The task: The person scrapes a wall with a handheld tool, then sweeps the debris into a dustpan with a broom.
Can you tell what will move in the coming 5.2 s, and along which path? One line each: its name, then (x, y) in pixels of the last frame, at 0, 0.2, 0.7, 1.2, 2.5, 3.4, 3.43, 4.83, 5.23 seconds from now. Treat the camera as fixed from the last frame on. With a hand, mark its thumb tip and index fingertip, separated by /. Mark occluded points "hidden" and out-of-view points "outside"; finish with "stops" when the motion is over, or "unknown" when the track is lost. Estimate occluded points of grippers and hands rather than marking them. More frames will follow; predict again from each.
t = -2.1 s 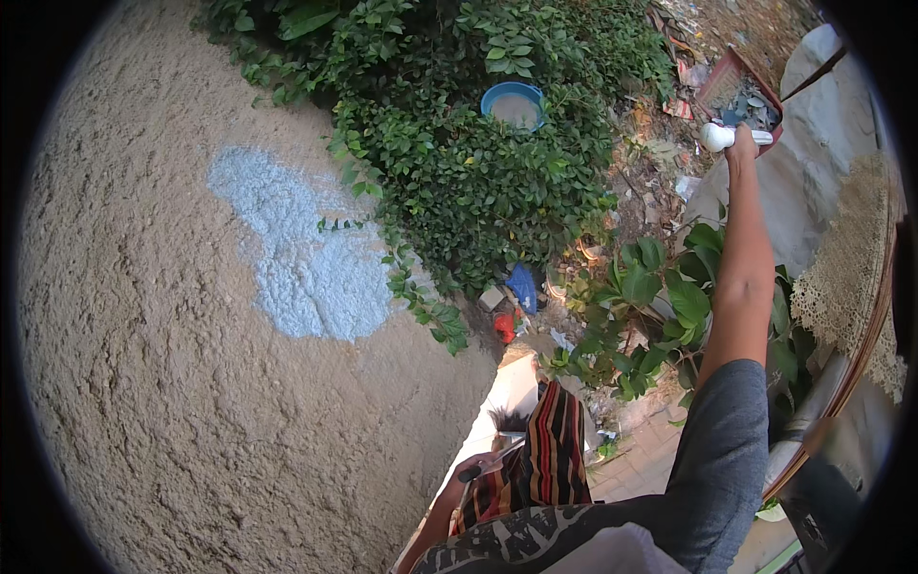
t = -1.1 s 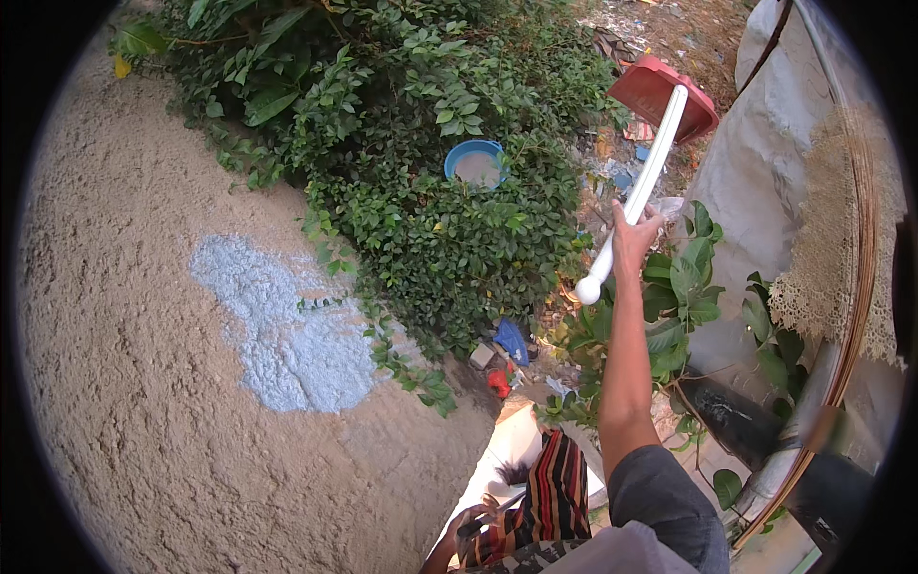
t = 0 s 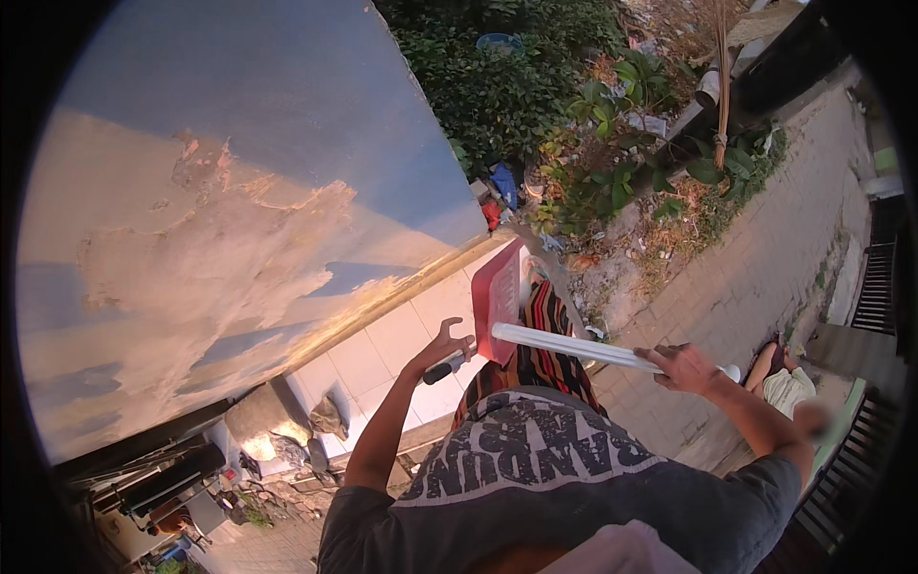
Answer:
red dustpan with long white handle: (501, 309) (489, 327) (513, 350) (510, 335) (286, 456) (232, 463) (230, 461) (130, 374) (126, 347)
broom with blue head, black bristles and grey handle: (448, 367) (450, 391) (501, 424) (523, 437) (292, 504) (236, 498) (235, 497) (132, 406) (130, 372)
flat handheld scraper: hidden hidden hidden hidden (313, 520) (244, 513) (243, 512) (134, 407) (129, 375)
left hand: (471, 339)/(463, 321) (478, 363)/(465, 344) (507, 374)/(497, 365) (520, 391)/(494, 386) (282, 506)/(297, 490) (226, 494)/(233, 490) (224, 493)/(231, 490) (129, 400)/(129, 399) (125, 370)/(124, 368)
right hand: (659, 379)/(640, 351) (653, 368)/(631, 347) (645, 300)/(621, 291) (642, 274)/(608, 268) (298, 421)/(277, 433) (213, 458)/(209, 468) (213, 459)/(207, 468) (120, 414)/(118, 406) (109, 380)/(111, 376)

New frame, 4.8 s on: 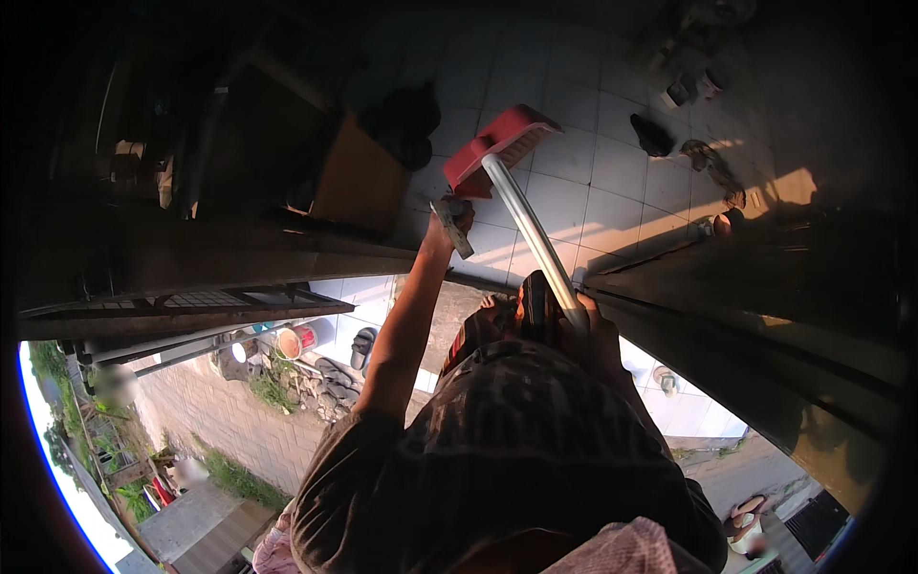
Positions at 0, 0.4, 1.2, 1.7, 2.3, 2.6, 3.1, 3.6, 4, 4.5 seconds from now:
red dustpan with long white handle: (495, 152) (503, 87) (558, 85) (523, 64) (531, 56) stops
broom with blue head, black bristles and grey handle: (442, 212) (487, 138) (449, 41) (438, 15) outside outside outside outside outside (400, 8)
flat handheld scraper: (458, 234) (466, 128) (439, 66) (459, 19) outside outside outside outside (500, 36) (508, 55)
left hand: (445, 189)/(454, 194) (456, 100)/(464, 99) (427, 51)/(433, 49) (429, 23)/(436, 20) outside outside outside outside outside outside
right hand: (562, 321)/(575, 295) (565, 164)/(562, 156) (558, 63)/(558, 65) (526, 46)/(526, 50) (524, 32)/(530, 26) outside/(470, 0) outside outside (502, 33)/(512, 36) (506, 54)/(512, 57)

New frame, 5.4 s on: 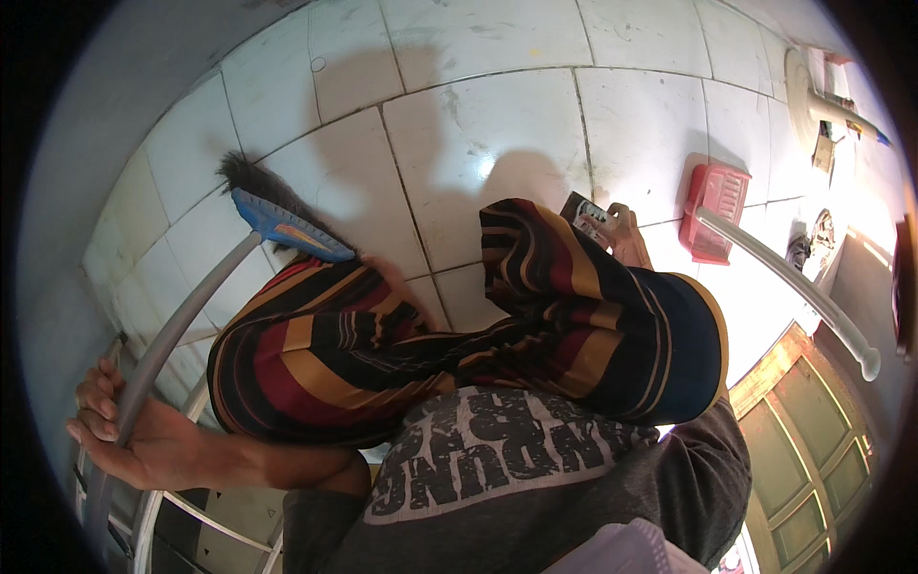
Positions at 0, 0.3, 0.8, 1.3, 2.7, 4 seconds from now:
flat handheld scraper: (587, 218) (584, 224) (576, 219) (567, 197) (491, 186) (464, 80)
left hand: (82, 426)/(113, 433) (82, 420)/(111, 429) (85, 425)/(118, 436) (81, 432)/(116, 446) (103, 475)/(135, 482) (94, 465)/(125, 464)
right hand: (595, 241)/(602, 196) (597, 254)/(576, 219) (582, 252)/(562, 227) (565, 225)/(555, 201) (491, 184)/(467, 169) (483, 112)/(453, 91)

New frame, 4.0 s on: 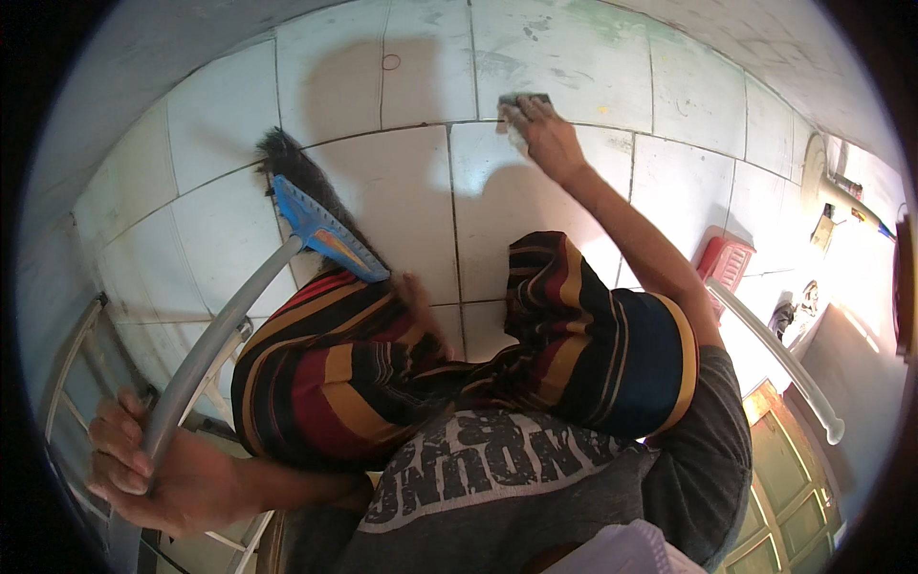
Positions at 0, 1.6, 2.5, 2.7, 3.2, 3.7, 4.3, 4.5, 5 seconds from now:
broom with blue head, black bristles and grey handle: (284, 254) (270, 234) (282, 244) (286, 243) (295, 227) (289, 235) (291, 230) (288, 229) (293, 221)
flat handheld scraper: (521, 110) (507, 102) (555, 63) (568, 112) (519, 75) (538, 38) (532, 34) (514, 57) (517, 8)
left hand: (104, 480)/(144, 479) (93, 485)/(129, 465) (117, 463)/(159, 470) (119, 456)/(148, 440) (100, 439)/(147, 444) (106, 448)/(151, 452) (117, 460)/(159, 443) (110, 458)/(153, 441) (105, 434)/(160, 451)
right hand: (531, 145)/(509, 120) (513, 105)/(490, 88) (566, 98)/(550, 75) (570, 106)/(548, 84) (525, 88)/(505, 68) (545, 63)/(522, 45) (541, 59)/(527, 38) (516, 61)/(501, 40) (527, 35)/(508, 13)

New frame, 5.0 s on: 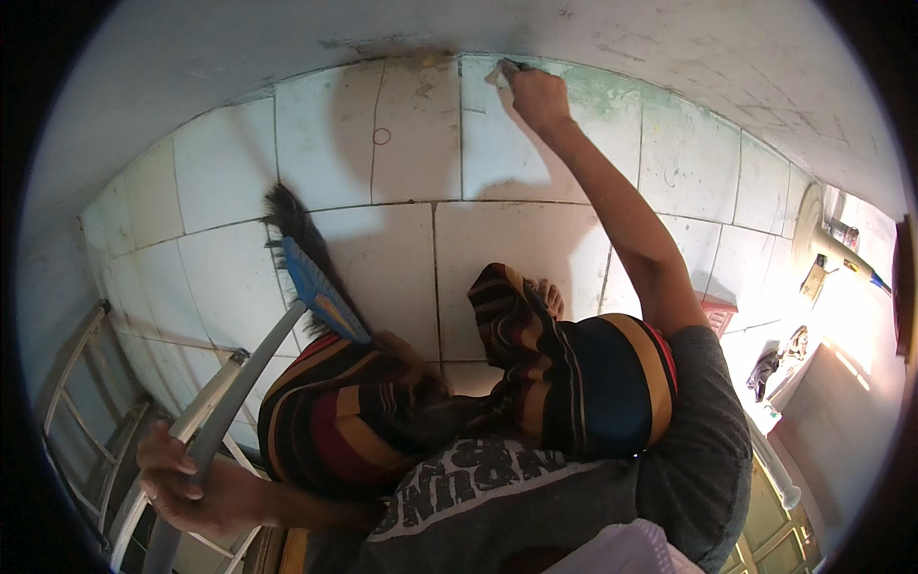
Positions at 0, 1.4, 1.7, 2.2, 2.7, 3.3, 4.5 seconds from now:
broom with blue head, black bristles and grey handle: (288, 320) (282, 326) (281, 322) (267, 328) stops
flat handheld scraper: (511, 72) (510, 93) (508, 77) (490, 133) (471, 169) (436, 91) (443, 81)
left hand: (147, 482)/(191, 493) (148, 489)/(186, 483) (148, 482)/(192, 490) (144, 485)/(189, 497) (155, 504)/(189, 501) (159, 500)/(193, 502) (160, 493)/(151, 458)
right hand: (519, 102)/(502, 78) (518, 111)/(497, 95) (514, 110)/(508, 94) (497, 143)/(473, 130) (491, 159)/(455, 150) (456, 120)/(439, 105) (453, 88)/(420, 68)

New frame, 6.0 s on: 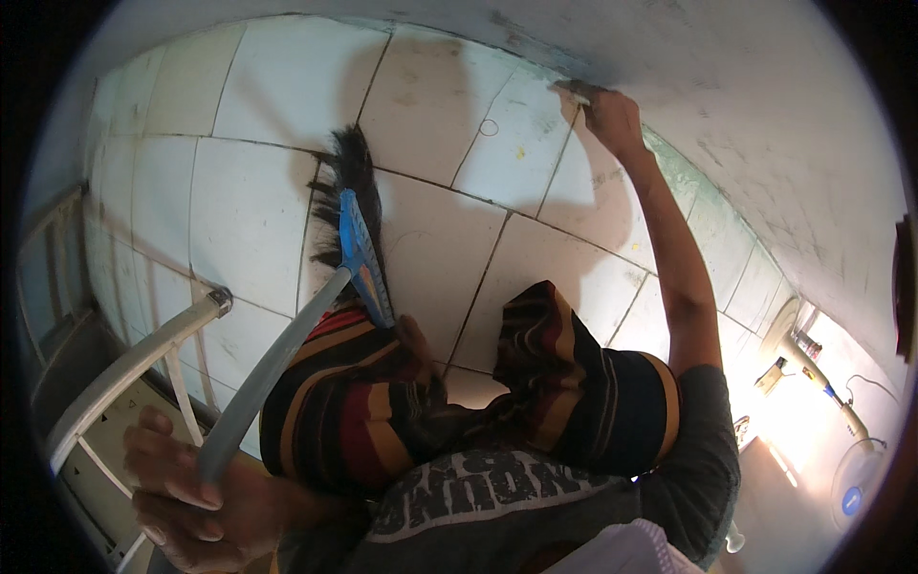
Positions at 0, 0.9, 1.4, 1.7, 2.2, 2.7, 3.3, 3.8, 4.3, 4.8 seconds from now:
flat handheld scraper: (575, 90) (570, 95) (555, 89) (556, 87) (561, 88) (555, 84) (544, 77) (544, 88) stops
left hand: (157, 510)/(178, 478) (140, 506)/(129, 450) (145, 508)/(129, 445) (148, 485)/(127, 443) (144, 508)/(134, 458) (152, 533)/(178, 496) (145, 523)/(139, 461) (147, 503)/(128, 451) (150, 488)/(123, 456) (148, 486)/(136, 441)
right hand: (585, 104)/(566, 84) (575, 121)/(559, 92) (557, 108)/(542, 84) (559, 109)/(553, 94) (566, 108)/(550, 83) (558, 105)/(546, 82) (550, 99)/(543, 86) (552, 104)/(542, 88) (544, 98)/(539, 89) (541, 96)/(525, 75)

